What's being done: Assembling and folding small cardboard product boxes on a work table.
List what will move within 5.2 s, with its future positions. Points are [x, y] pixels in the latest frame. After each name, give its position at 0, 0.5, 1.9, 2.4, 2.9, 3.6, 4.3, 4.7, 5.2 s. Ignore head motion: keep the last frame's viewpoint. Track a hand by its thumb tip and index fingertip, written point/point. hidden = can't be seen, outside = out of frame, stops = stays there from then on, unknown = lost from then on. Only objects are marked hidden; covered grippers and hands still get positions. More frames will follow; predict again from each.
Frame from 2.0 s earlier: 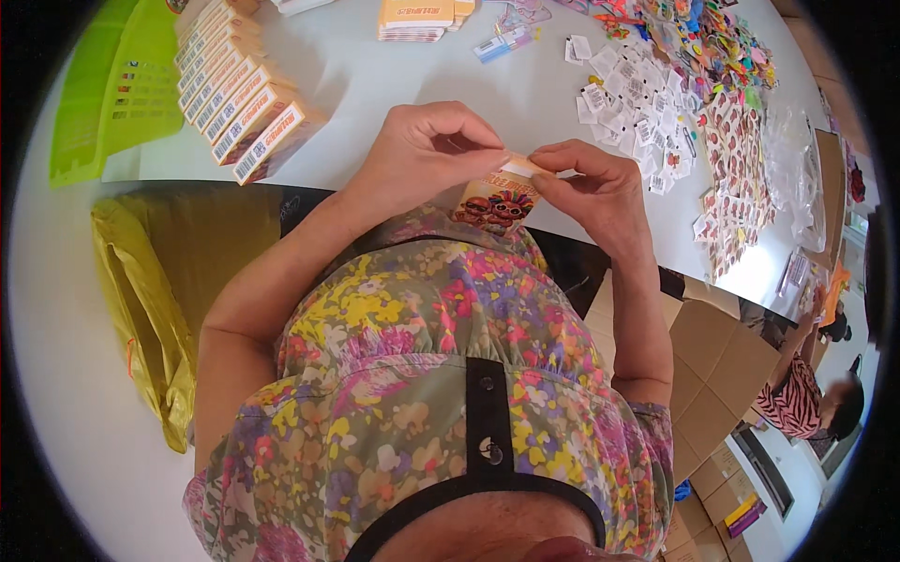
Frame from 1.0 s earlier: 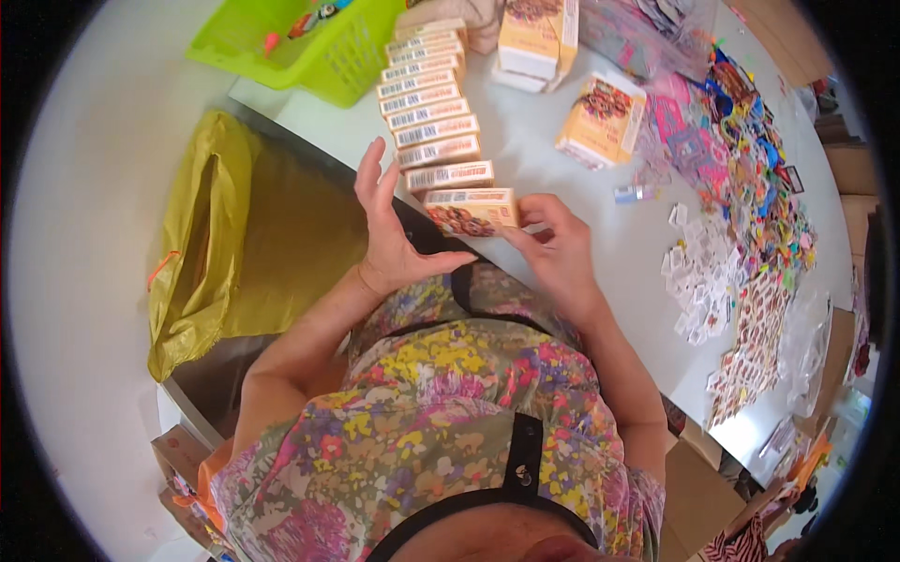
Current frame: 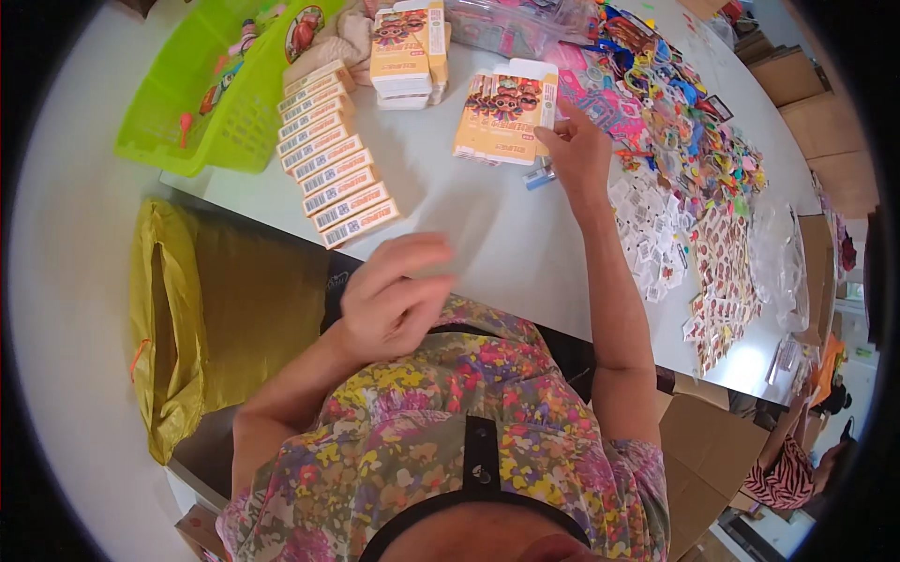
orange printed cardboard box: [506, 115] [527, 218] [541, 293] [540, 295] [540, 298] [579, 231] [560, 255] [560, 248] [561, 242]
left hand: [438, 285]/[441, 270] [534, 249]/[572, 210] [535, 273]/[544, 247] [542, 256]/[541, 245] [535, 272]/[539, 269] [559, 279]/[561, 188] [532, 281]/[551, 219] [537, 285]/[553, 221] [539, 280]/[553, 215]
right hand: [541, 130]/[561, 103] [562, 239]/[568, 228] [570, 273]/[570, 258] [567, 269]/[564, 265] [565, 291]/[560, 282] [653, 274]/[654, 268] [707, 227]/[712, 220] [661, 149]/[668, 128] [681, 153]/[688, 146]

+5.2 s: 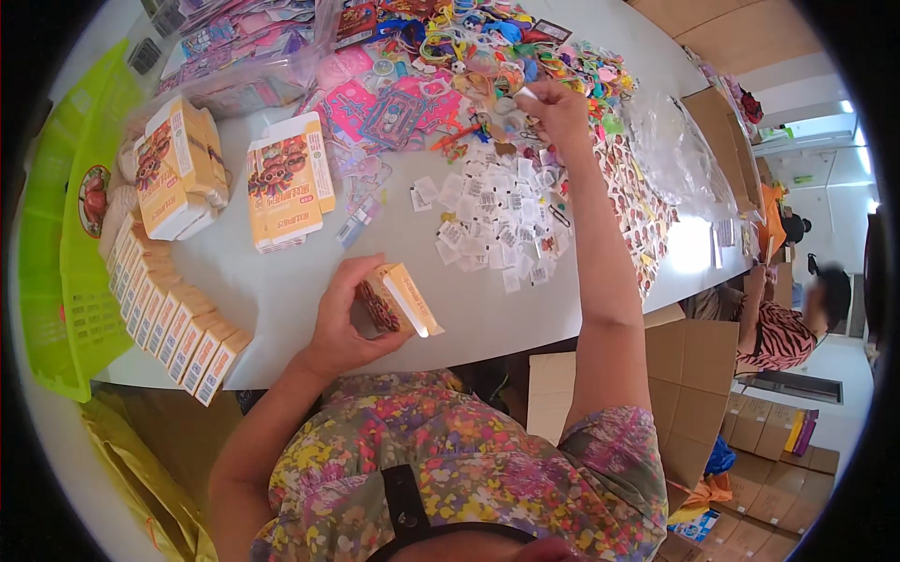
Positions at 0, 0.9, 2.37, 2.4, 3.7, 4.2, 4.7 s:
orange printed cardboard box: [395, 301] [386, 274] [383, 271] [383, 271] [368, 288] [361, 276] [371, 277]
small trinket with white tag: [526, 98] [496, 149] [397, 260] [398, 262] hidden [347, 278] [356, 276]
left hand: [405, 329]/[383, 263] [403, 303]/[364, 243] [403, 294]/[356, 247] [403, 294]/[357, 247] [390, 298]/[350, 255] [393, 298]/[341, 245] [396, 297]/[345, 244]
right hand: [518, 102]/[524, 89] [515, 140]/[499, 114] [413, 258]/[400, 246] [413, 258]/[400, 246] [375, 257]/[376, 243] [500, 210]/[503, 191] [502, 190]/[503, 185]

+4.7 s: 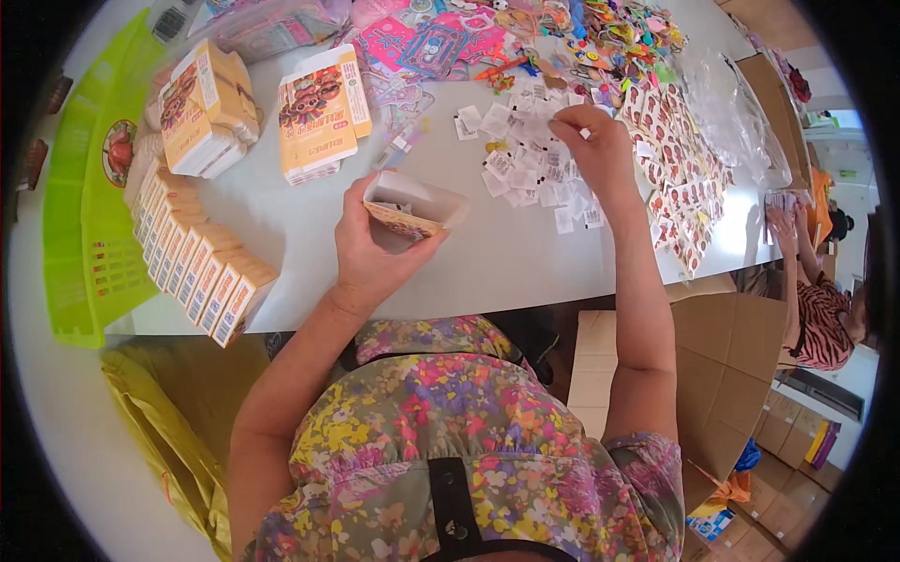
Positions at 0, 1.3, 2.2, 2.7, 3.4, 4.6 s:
orange printed cardboard box: [411, 209] [408, 199] [428, 292] [410, 230] [398, 199] [400, 204]
blue patterned card: [433, 46] [433, 46] [433, 46] [433, 46] [423, 54] [397, 187]
left hand: [438, 233]/[383, 174] [443, 221]/[386, 178] [416, 319]/[402, 271] [414, 255]/[378, 194] [413, 230]/[364, 167] [415, 226]/[369, 180]
right hand: [553, 128]/[554, 123] [442, 200]/[415, 176] [456, 290]/[470, 245] [447, 212]/[451, 197] [442, 69]/[451, 32] [448, 179]/[445, 175]

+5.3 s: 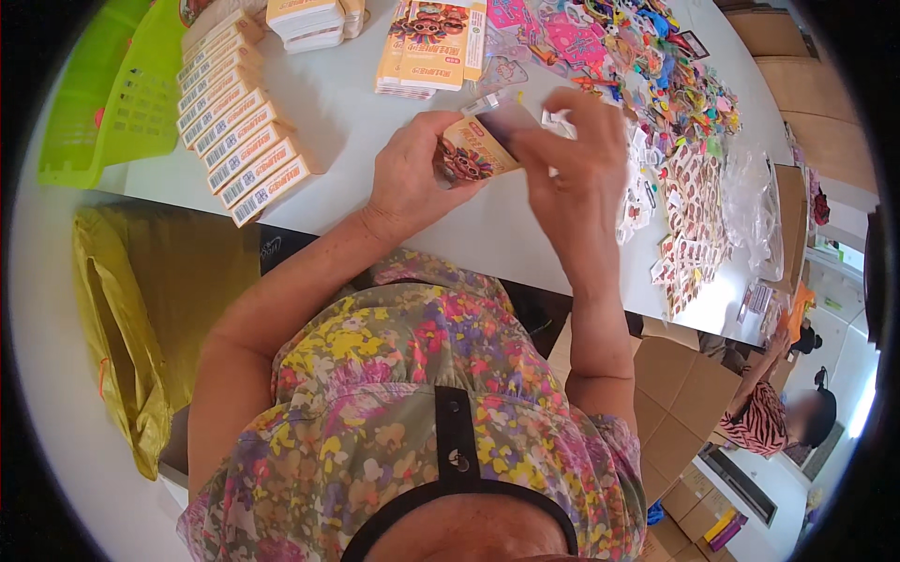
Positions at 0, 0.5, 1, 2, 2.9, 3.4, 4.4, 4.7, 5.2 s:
orange printed cardboard box: [475, 150] [494, 161] [458, 234] [450, 251] [316, 161] [308, 189] stops
orange printed cardboard box: [429, 41] [429, 41] [429, 41] [429, 41] [438, 38] [496, 52] [484, 212] [479, 215] [476, 253]
left hand: [478, 173]/[454, 113] [482, 190]/[461, 128] [447, 215]/[450, 184] [446, 244]/[440, 228] [309, 187]/[306, 160] [331, 222]/[298, 205] [480, 212]/[476, 184] [476, 218]/[470, 150] [492, 217]/[484, 200]
right hand: [536, 140]/[527, 129] [512, 167]/[551, 141] [491, 216]/[497, 194] [486, 246]/[483, 231] [465, 52]/[503, 26] [524, 80]/[522, 74] [518, 188]/[519, 200] [514, 200]/[524, 180] [516, 221]/[518, 210]

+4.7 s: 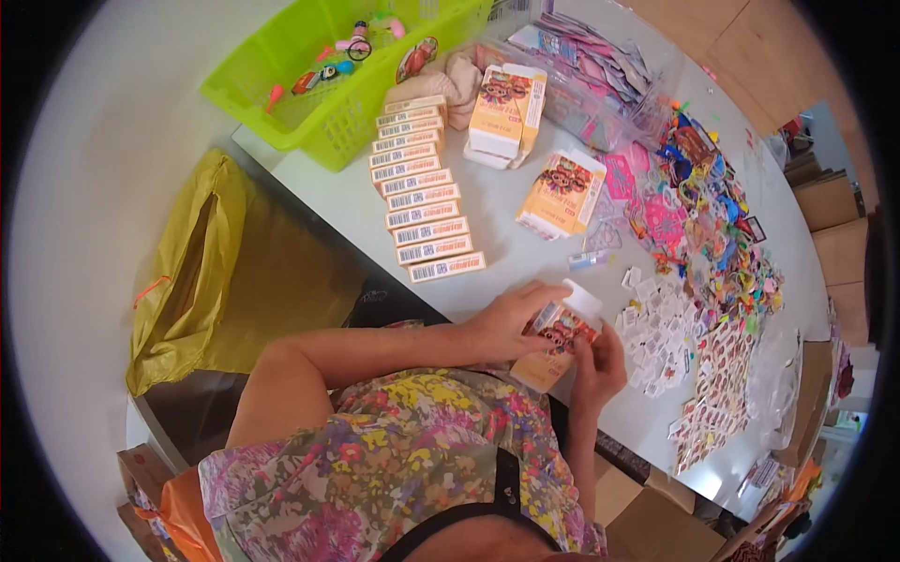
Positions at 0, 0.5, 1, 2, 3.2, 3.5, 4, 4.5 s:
orange printed cardboard box: [555, 339] [545, 365] [545, 377] [592, 298] [583, 300] stops
left hand: [552, 341]/[566, 288] [566, 343]/[564, 329] [559, 350]/[557, 344] [577, 332]/[596, 269] [570, 326]/[584, 272] stops
right hand: [582, 338]/[595, 324] [579, 352]/[583, 345] [578, 365]/[579, 357] [657, 232]/[672, 227] [622, 314]/[630, 301] [697, 234]/[703, 228] [698, 218]/[700, 218] [707, 221]/[703, 222]

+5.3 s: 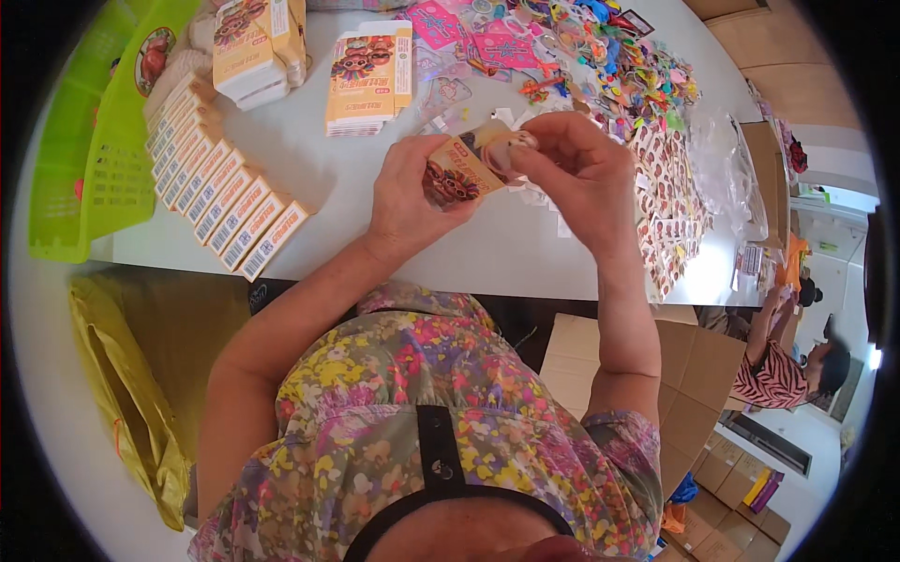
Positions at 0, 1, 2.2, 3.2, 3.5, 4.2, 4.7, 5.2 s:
orange printed cardboard box: [461, 171] [449, 172] [472, 173] [463, 176] [476, 195] [449, 269] [446, 270] [373, 224]
dark patterned card: [477, 148] [468, 158] [487, 161] [481, 161] [492, 166] hidden hidden hidden
small sticker and white tag: hidden [626, 180] [566, 188] [484, 162] hidden hidden hidden hidden
left hand: [471, 195]/[444, 137] [464, 199]/[431, 139] [464, 199]/[446, 142] [480, 207]/[448, 146] [467, 211]/[451, 155] [442, 235]/[440, 223] [436, 259]/[434, 245] [379, 281]/[383, 274]
right hand: [514, 153]/[521, 137] [612, 177]/[618, 172] [567, 196]/[571, 196] [511, 178]/[509, 163] [515, 184]/[539, 159] [484, 235]/[479, 227] [477, 254]/[474, 244] [413, 230]/[407, 202]

